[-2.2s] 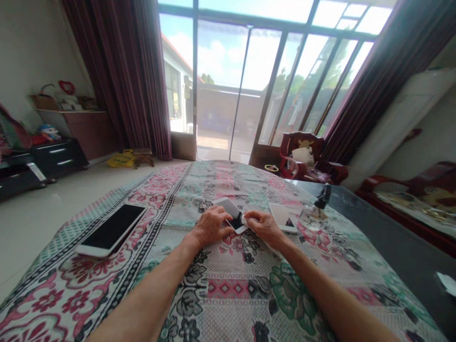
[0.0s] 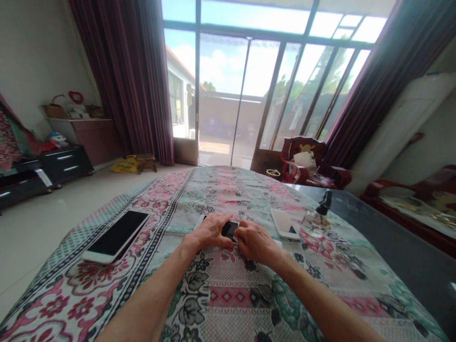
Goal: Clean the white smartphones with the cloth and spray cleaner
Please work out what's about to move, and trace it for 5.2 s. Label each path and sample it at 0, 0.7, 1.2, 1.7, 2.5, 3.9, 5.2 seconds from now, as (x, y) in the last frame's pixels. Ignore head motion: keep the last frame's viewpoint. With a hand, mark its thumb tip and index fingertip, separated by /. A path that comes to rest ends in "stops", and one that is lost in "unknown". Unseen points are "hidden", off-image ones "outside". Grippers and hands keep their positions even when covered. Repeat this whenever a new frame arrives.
small white wipe: (236, 234) (235, 222) (236, 229) (235, 226) (235, 235) (241, 235) (231, 222)
left hand: (232, 246)/(235, 215) (232, 245)/(236, 215) (231, 243)/(235, 216) (231, 243)/(234, 215) (226, 245)/(228, 214) (211, 234)/(207, 212) (206, 232)/(206, 212)
right hand: (239, 237)/(240, 244) (238, 224)/(235, 228) (238, 229)/(235, 233) (238, 226)/(234, 228) (238, 238)/(232, 237) (245, 240)/(239, 236) (232, 220)/(230, 223)

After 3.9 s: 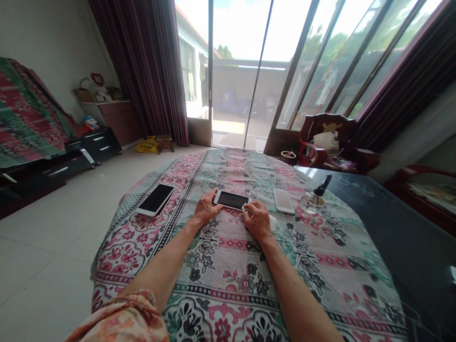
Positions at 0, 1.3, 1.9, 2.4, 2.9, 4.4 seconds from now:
small white wipe: (244, 207) (238, 198) hidden hidden hidden (222, 199)
left hand: (221, 205)/(218, 189) (217, 203)/(217, 188) (217, 203)/(216, 188) (218, 202)/(216, 189) (217, 202)/(214, 192) (216, 202)/(218, 202)
right hand: (247, 211)/(243, 208) (238, 196)/(236, 198) (224, 191)/(223, 194) (220, 195)/(218, 199) (224, 194)/(221, 196) (225, 197)/(221, 199)

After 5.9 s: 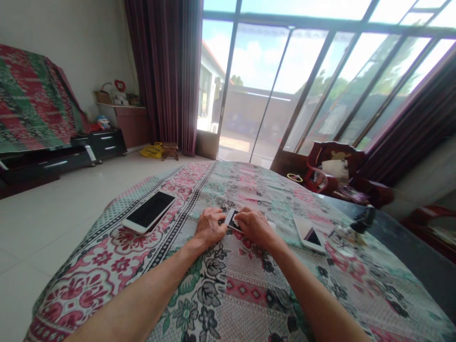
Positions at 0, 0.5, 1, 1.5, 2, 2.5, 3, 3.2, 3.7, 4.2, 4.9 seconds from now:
small white wipe: (235, 219) (238, 218) (241, 218) (244, 217) (242, 226) (250, 220) (248, 227) (249, 228) (259, 226) (242, 226) (242, 229)
right hand: (239, 221)/(234, 223) (240, 213)/(235, 214) (237, 226)/(229, 228) (247, 217)/(242, 217) (246, 229)/(240, 231) (254, 220)/(247, 220) (252, 231)/(246, 234) (253, 231)/(247, 234) (262, 225)/(258, 226) (245, 229)/(241, 234) (246, 234)/(240, 237)

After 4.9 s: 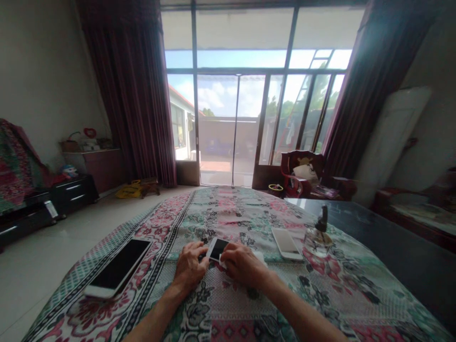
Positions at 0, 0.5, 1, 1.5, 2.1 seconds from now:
small white wipe: (222, 258) (237, 262) (250, 259) (247, 248) (245, 266)
right hand: (227, 262)/(222, 268) (243, 265)/(237, 271) (256, 262)/(250, 265) (251, 247)/(247, 253) (250, 268)/(245, 274)

